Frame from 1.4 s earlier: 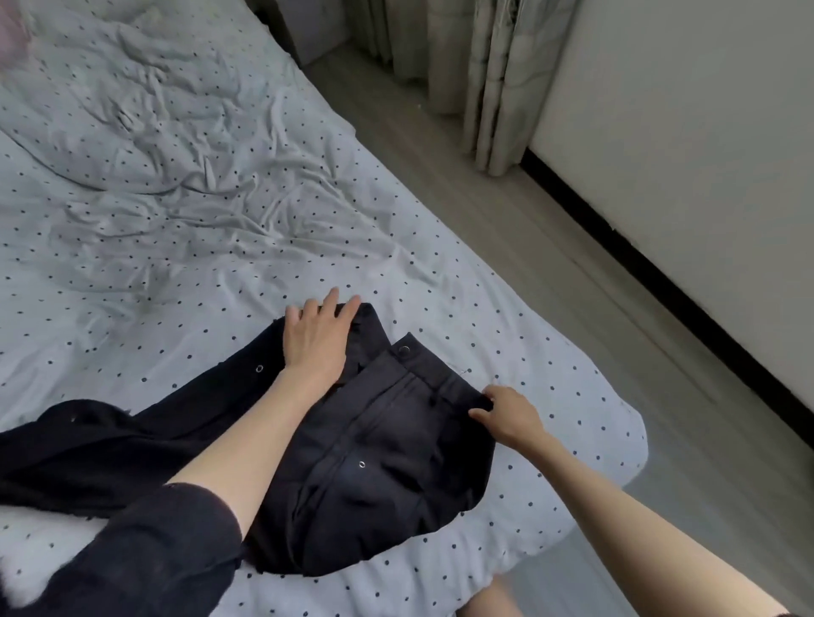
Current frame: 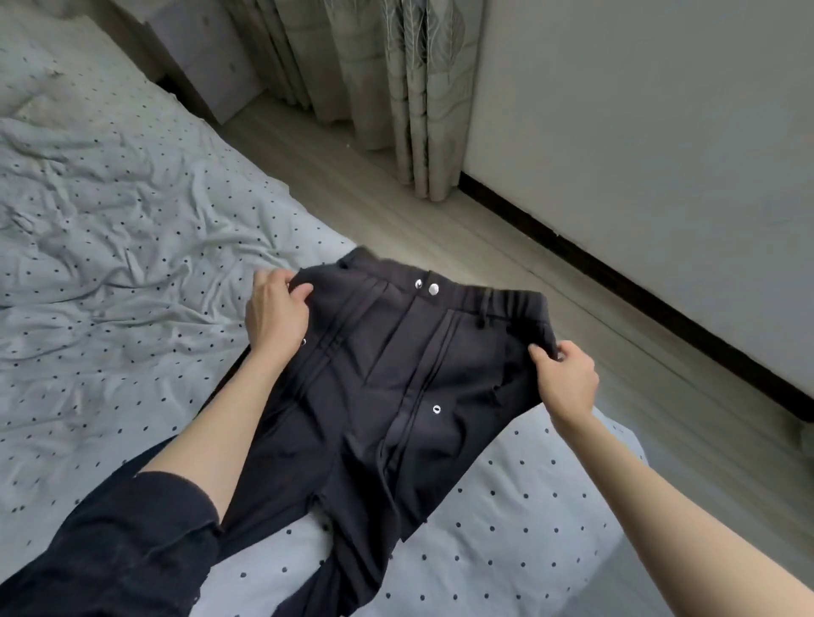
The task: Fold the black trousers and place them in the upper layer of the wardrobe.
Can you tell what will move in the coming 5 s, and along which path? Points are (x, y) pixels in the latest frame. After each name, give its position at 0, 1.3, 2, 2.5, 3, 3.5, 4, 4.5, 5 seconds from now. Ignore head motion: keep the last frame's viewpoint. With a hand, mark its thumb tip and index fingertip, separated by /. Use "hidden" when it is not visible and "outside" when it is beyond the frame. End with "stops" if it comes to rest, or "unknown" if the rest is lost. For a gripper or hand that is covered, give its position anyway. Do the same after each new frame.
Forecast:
black trousers: (369, 407) (301, 497) (264, 527) (245, 538) (239, 548) (257, 514) (241, 543) (241, 540) (234, 561)
left hand: (300, 281)/(290, 280) outside outside outside outside outside outside outside outside
right hand: (534, 343)/(536, 351) (404, 602)/outside outside outside outside outside outside outside outside

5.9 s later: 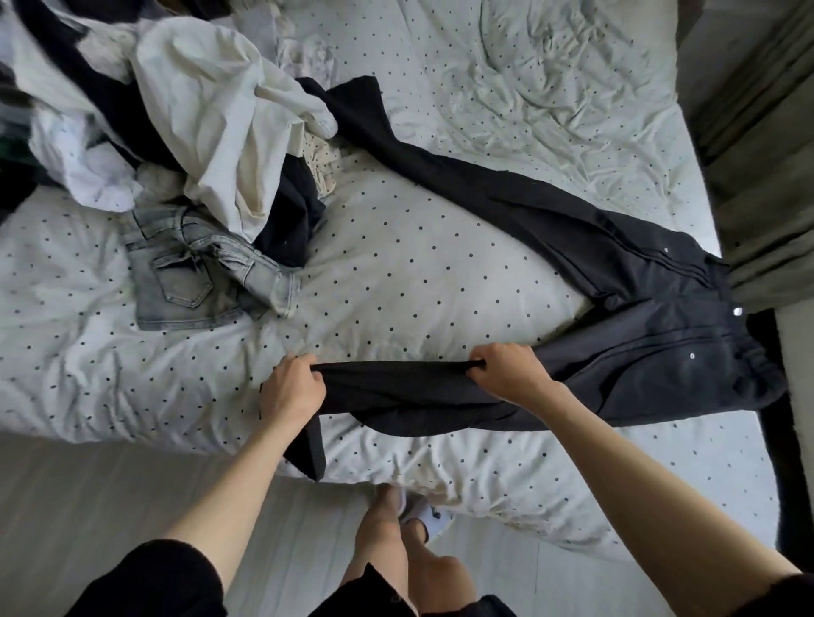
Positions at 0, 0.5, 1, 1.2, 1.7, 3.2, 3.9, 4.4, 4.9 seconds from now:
black trousers: (579, 343) (516, 356) (477, 321) (488, 327) (555, 217) (504, 245) (471, 234) (488, 245) (488, 245)
left hand: (307, 367)/(312, 362) (267, 400)/(263, 402) (247, 308)/(260, 299) (302, 330)/(317, 317) (398, 200)/(437, 162) (344, 237)/(340, 216) (231, 222)/(224, 227) (344, 301)/(347, 281) (519, 404)/(532, 362)
right hand: (471, 364)/(471, 361) (351, 388)/(371, 391) (347, 296)/(345, 286) (376, 296)/(372, 283) (472, 214)/(470, 193) (420, 230)/(423, 222) (362, 268)/(367, 239) (445, 320)/(445, 291) (666, 410)/(672, 369)

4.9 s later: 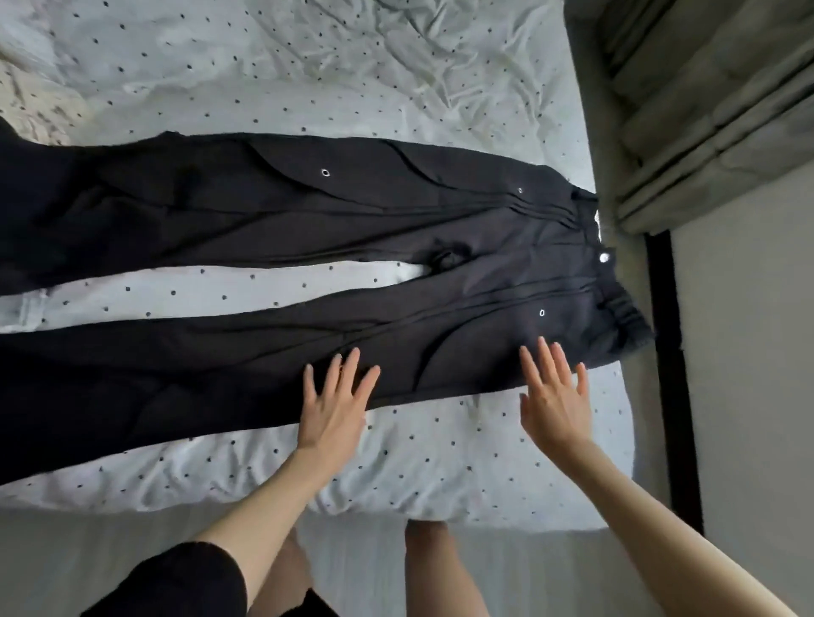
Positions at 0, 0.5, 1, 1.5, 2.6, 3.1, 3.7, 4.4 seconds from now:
black trousers: (318, 337) (344, 340) (389, 278) (354, 271) (319, 238) (318, 242) (278, 222) (274, 221)
left hand: (361, 405)/(373, 353) (325, 420)/(339, 393) (341, 433)/(338, 428) (285, 208)/(285, 200) (202, 231)/(186, 203) (1, 274)/(35, 265) outside outside
right hand: (521, 388)/(527, 340) (566, 375)/(549, 340) (616, 416)/(586, 401) (593, 220)/(588, 222) (359, 197)/(365, 159) (165, 240)/(151, 187) (155, 155)/(174, 140) (203, 97)/(224, 100)

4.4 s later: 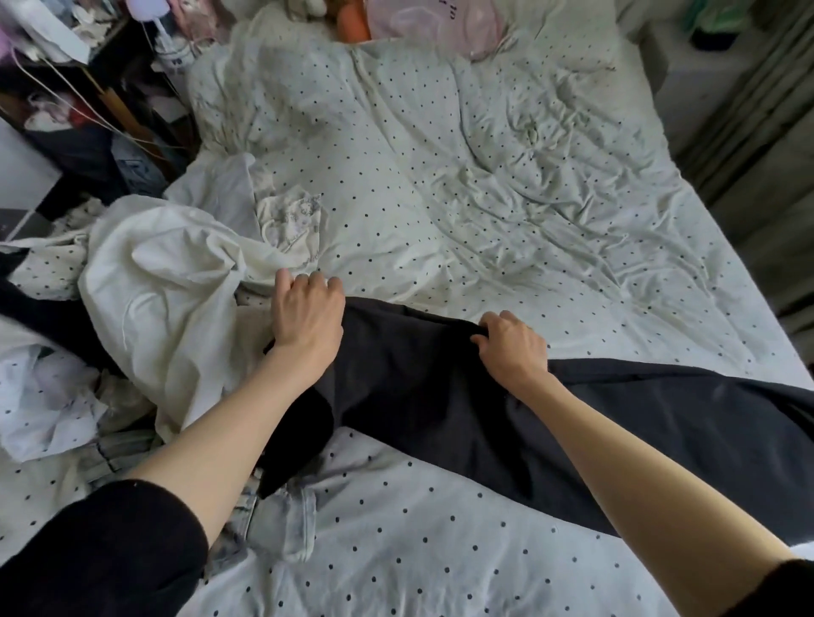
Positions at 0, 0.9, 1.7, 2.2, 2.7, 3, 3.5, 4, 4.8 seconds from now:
black trousers: (534, 433) (542, 400) (527, 392) (575, 402) (509, 413) (493, 434) (600, 440) (585, 440) (706, 450)
left hand: (320, 304)/(330, 294) (352, 294)/(330, 278) (338, 301)/(322, 313) (346, 250)/(336, 261) (185, 305)/(171, 316) (193, 359)/(184, 340) (474, 432)/(464, 394) (374, 407)/(366, 409) (588, 425)/(580, 401)
right hand: (476, 329)/(484, 325) (384, 318)/(388, 317) (358, 327)/(346, 308) (460, 356)/(462, 332) (387, 359)/(406, 326) (364, 437)/(375, 392) (525, 406)/(503, 402) (448, 448)/(449, 410) (664, 443)/(629, 440)

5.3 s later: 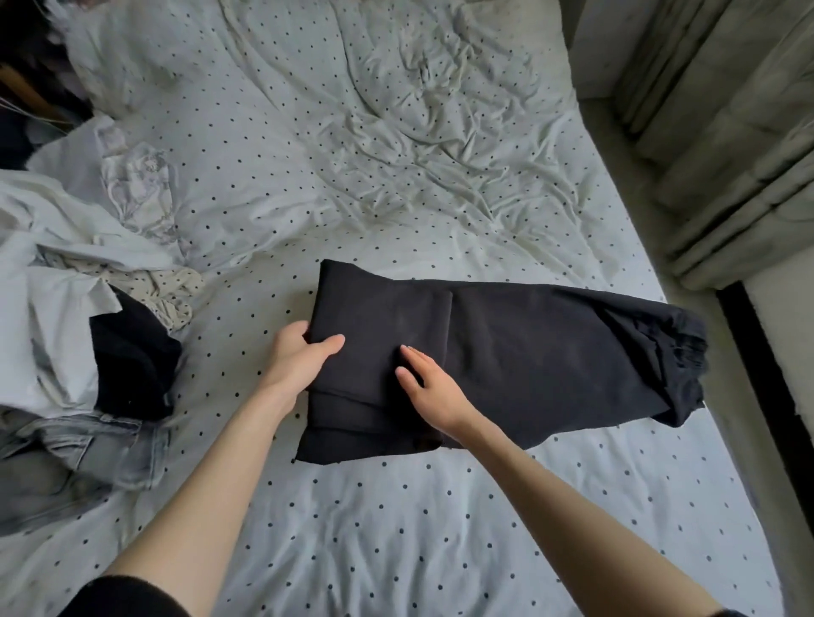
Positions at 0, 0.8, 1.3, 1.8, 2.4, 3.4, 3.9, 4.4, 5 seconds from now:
black trousers: (496, 363) (543, 366) (502, 343) (615, 317) (605, 348) (597, 357) (611, 351) (628, 356) (623, 371)
left hand: (341, 335)/(331, 330) (466, 360)/(437, 356) (414, 325)/(401, 320) (638, 286)/(614, 278) (545, 331)/(594, 313) (534, 347)/(606, 317) (531, 334)/(577, 328) (578, 409)/(631, 342) (616, 335)/(594, 291)
right hand: (397, 368)/(401, 344) (563, 376)/(568, 352) (505, 354)/(505, 334) (692, 311)/(634, 317) (660, 371)/(668, 367) (572, 375)/(634, 345) (537, 383)/(622, 352) (593, 423)/(634, 363) (679, 400)/(706, 402)

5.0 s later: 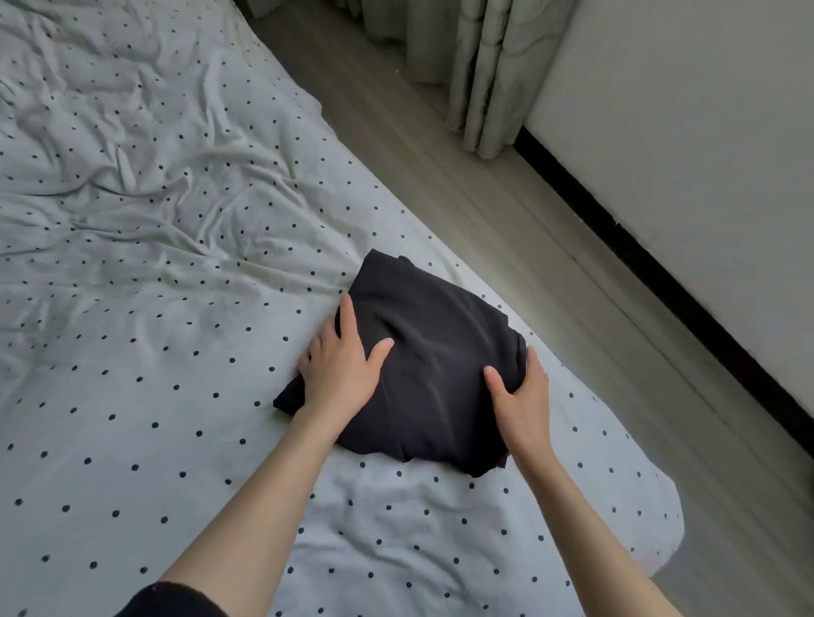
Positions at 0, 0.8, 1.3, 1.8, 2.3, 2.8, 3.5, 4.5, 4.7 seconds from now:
black trousers: (420, 369) (415, 367) (357, 399) (347, 406) (340, 442) outside hidden hidden hidden
left hand: (389, 336)/(342, 294) (334, 393)/(325, 403) (249, 348)/(237, 357) (264, 403)/(270, 406) (231, 428)/(244, 424) outside unknown
right hand: (485, 363)/(515, 338) (419, 299)/(426, 296) (415, 341)/(427, 349) (406, 343)/(413, 351) (422, 366)/(426, 368) outside unknown

